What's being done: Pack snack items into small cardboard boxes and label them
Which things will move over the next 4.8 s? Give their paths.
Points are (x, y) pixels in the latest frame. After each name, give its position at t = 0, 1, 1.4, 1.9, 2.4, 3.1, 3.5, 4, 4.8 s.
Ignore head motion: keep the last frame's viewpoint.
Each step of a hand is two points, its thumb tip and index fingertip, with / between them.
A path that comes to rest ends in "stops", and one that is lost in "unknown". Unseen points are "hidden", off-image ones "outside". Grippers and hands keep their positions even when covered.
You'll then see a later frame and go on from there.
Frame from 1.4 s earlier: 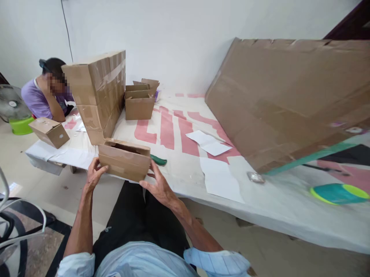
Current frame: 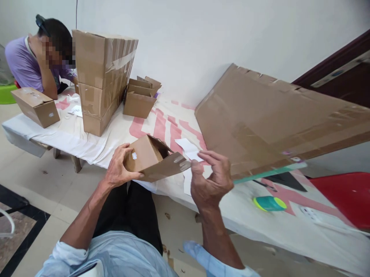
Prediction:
small open cardboard box: (153, 158) (155, 155) (155, 155) (139, 161) (141, 160) (142, 158) (140, 158) (143, 157) (138, 150)
left hand: (142, 177)/(135, 150) (160, 177)/(151, 152) (154, 176)/(150, 152) (124, 170)/(120, 145) (119, 158)/(122, 143) (129, 158)/(127, 148) (130, 152)/(127, 148) (129, 145)/(125, 144) (127, 142)/(123, 141)
right hand: (191, 161)/(194, 157) (151, 155)/(151, 156) (158, 148)/(156, 153) (156, 164)/(152, 158) (154, 180)/(152, 168) (161, 158)/(157, 158) (157, 162)/(151, 165) (185, 168)/(181, 172) (233, 175)/(237, 177)

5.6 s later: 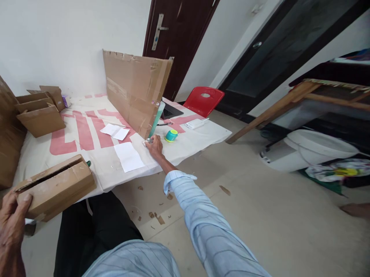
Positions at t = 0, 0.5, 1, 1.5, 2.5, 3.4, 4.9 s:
small open cardboard box: (55, 189) (55, 189) (56, 188) (60, 189) (71, 191) (72, 190) (75, 183)
white and teal snack packet: (58, 196) (58, 196) (58, 196) (58, 196) (58, 196) (62, 195) (15, 151)
left hand: (29, 196)/(28, 196) (29, 196)/(29, 194) (31, 196)/(32, 196) (35, 198)/(34, 190) (39, 222)/(32, 187) (45, 224)/(30, 188) unknown
right hand: (146, 143)/(150, 140) (146, 143)/(145, 143) (145, 144)/(146, 143) (144, 148)/(147, 148) (136, 145)/(136, 147) (71, 195)/(55, 196) (36, 146)/(36, 142)

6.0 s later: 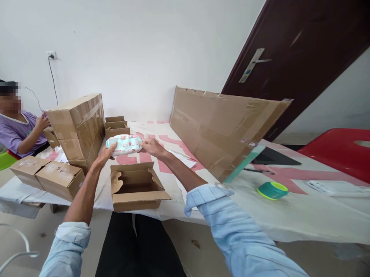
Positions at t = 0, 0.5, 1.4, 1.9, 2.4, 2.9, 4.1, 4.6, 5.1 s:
small open cardboard box: (136, 187) (136, 187) (131, 157) (118, 146) (113, 148) (114, 147) (119, 136) stops
small taped cardboard box: (60, 180) (60, 180) (60, 180) (60, 180) (60, 180) (60, 180) (60, 180) (60, 180) (67, 181)
white and teal snack packet: (124, 145) (122, 144) (120, 138) hidden hidden hidden hidden hidden hidden
green utility knife: hidden hidden hidden (134, 167) (133, 167) (134, 169) (150, 181) (159, 182) (161, 190)
left hand: (117, 142)/(117, 145) (117, 149)/(111, 134) (106, 158)/(105, 158) (124, 157)/(123, 161) (121, 158)/(118, 163) (115, 157)/(113, 163) (126, 145)/(124, 145) (126, 165)/(125, 159) (68, 172)/(65, 167)

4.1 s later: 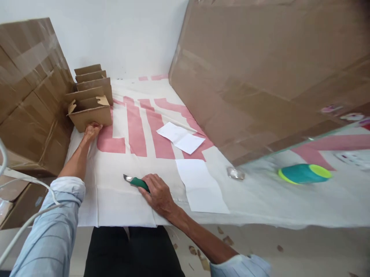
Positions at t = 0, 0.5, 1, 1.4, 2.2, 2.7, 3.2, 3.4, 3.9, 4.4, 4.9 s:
small taped cardboard box: (20, 204) (20, 204) (14, 203) (21, 196) (60, 186) (68, 193) (65, 193) (65, 192) (61, 195) (69, 201) (72, 200)
green utility knife: (138, 182) (150, 181) (152, 187) (152, 187) (169, 205) (166, 203) stops
left hand: (103, 124)/(101, 124) (103, 161)/(101, 150) outside outside (18, 197)/(17, 187) (37, 232)/(34, 183) (38, 226)/(42, 181) (37, 226)/(43, 178) (31, 239)/(41, 185) (38, 260)/(38, 194) (43, 258)/(41, 193)
right hand: (141, 186)/(140, 185) (153, 183)/(153, 183) (155, 190)/(157, 185) (155, 190)/(156, 186) (144, 198)/(139, 192) (98, 213)/(95, 192) (89, 219)/(83, 196) (84, 214)/(72, 195) (76, 214)/(59, 198) (82, 238)/(66, 227) (85, 242)/(67, 235)

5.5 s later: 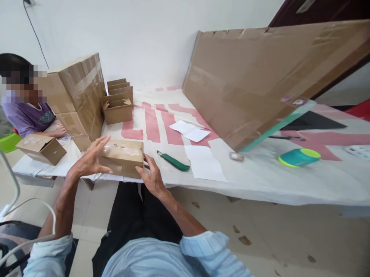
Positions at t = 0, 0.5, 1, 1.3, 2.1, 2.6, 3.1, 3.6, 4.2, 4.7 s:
small taped cardboard box: (123, 157) (132, 157) (136, 159) (133, 160) (133, 163) (133, 163) (132, 157) (122, 158) stops
left hand: (112, 172)/(110, 136) (114, 173)/(107, 147) (124, 181)/(116, 152) (126, 182)/(120, 155) (133, 181)/(132, 159) (135, 181)/(133, 159) (128, 176)/(124, 155) (111, 175)/(98, 150) (113, 175)/(101, 156) (113, 176)/(101, 156)
right hand: (136, 167)/(141, 153) (149, 169)/(149, 168) (161, 172)/(160, 168) (174, 155)/(172, 152) (133, 150)/(134, 154) (132, 149)/(134, 154) (138, 136)/(136, 142) (213, 149)/(213, 150) (192, 146)/(188, 147) (189, 146)/(185, 147)

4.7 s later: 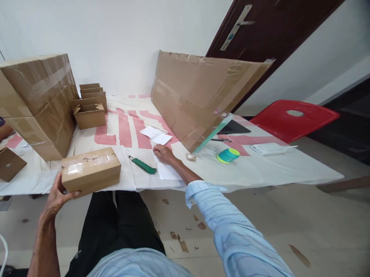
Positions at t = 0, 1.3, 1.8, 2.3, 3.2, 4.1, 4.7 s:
small taped cardboard box: (91, 171) (92, 172) (93, 174) (95, 174) (96, 173) stops
right hand: (156, 152)/(153, 153) (156, 153)/(154, 154) (159, 159)/(156, 156) (157, 153)/(154, 154) stops

